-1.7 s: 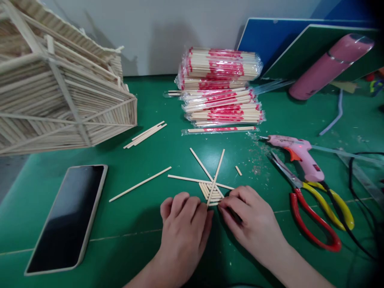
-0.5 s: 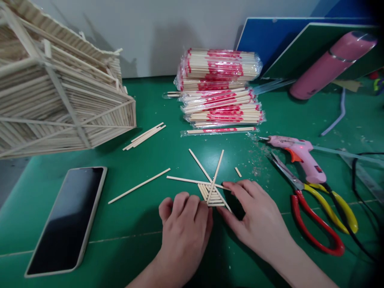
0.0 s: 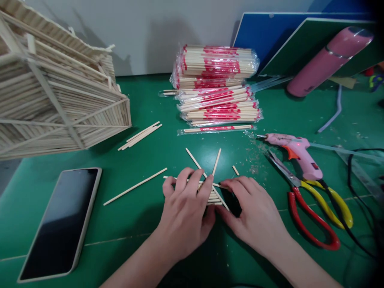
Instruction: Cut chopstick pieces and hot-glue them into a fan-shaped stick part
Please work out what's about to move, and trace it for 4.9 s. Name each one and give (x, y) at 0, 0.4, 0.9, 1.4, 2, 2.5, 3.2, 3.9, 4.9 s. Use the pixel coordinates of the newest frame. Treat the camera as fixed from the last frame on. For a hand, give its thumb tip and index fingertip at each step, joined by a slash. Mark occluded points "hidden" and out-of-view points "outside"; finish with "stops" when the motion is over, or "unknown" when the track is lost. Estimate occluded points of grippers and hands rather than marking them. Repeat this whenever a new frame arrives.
right hand: (220, 203)/(221, 186) (220, 201)/(221, 187) (220, 201)/(221, 188) (223, 204)/(221, 201) (223, 204)/(221, 202) (222, 204)/(221, 202) (225, 206)/(221, 204) stops

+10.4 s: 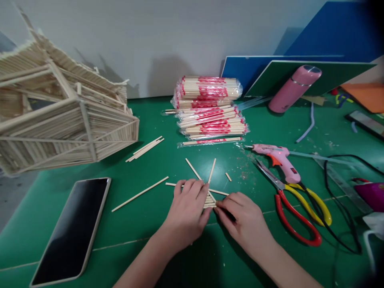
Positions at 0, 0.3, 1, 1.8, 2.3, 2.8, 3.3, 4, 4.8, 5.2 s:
left hand: (210, 206)/(212, 188) (209, 205)/(212, 188) (207, 205)/(214, 193) (208, 204)/(215, 193) (208, 205)/(215, 192) (207, 208)/(212, 189) (207, 206)/(212, 196) stops

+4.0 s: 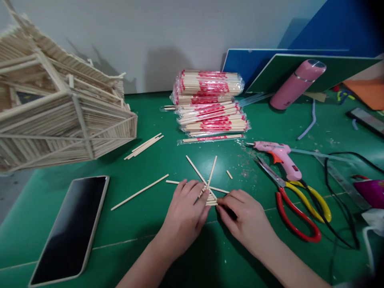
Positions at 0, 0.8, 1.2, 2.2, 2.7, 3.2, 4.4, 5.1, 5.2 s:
right hand: (220, 206)/(216, 206) (220, 206)/(217, 207) (223, 210)/(217, 204) (216, 208)/(210, 210) (219, 206)/(213, 200) (215, 201)/(211, 185) (223, 207)/(218, 201) stops

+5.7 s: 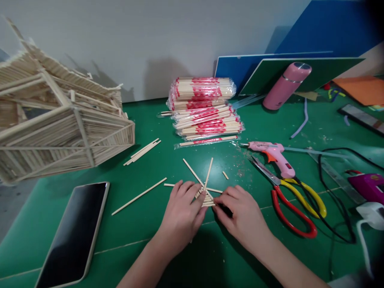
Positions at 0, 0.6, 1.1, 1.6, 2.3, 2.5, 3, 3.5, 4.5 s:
fan-shaped crossed chopstick assembly: (205, 190) (204, 190) (204, 191) (205, 199) (205, 193) (205, 193) (205, 191) stops
left hand: (205, 204)/(209, 196) (204, 205)/(208, 196) (204, 207)/(208, 195) (195, 221)/(197, 211) (199, 223)/(196, 228) (199, 220)/(195, 224) (202, 213)/(198, 217) (201, 211)/(205, 210) (201, 209)/(207, 212)
right hand: (217, 205)/(213, 204) (216, 205)/(213, 206) (219, 208)/(213, 200) (240, 216)/(234, 203) (223, 219)/(225, 221) (222, 219)/(225, 221) (220, 211)/(219, 209) (233, 197)/(232, 194) unknown

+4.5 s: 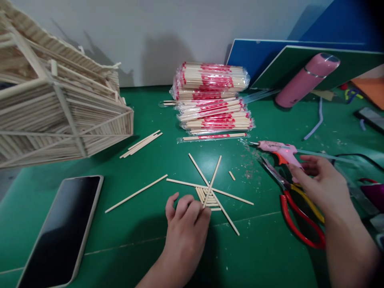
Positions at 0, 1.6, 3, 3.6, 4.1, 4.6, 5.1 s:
pink hot glue gun: hidden (282, 193) (260, 214) (265, 213) (259, 211) stops
left hand: (206, 213)/(212, 215) (207, 216)/(206, 221) (205, 218)/(204, 222) stops

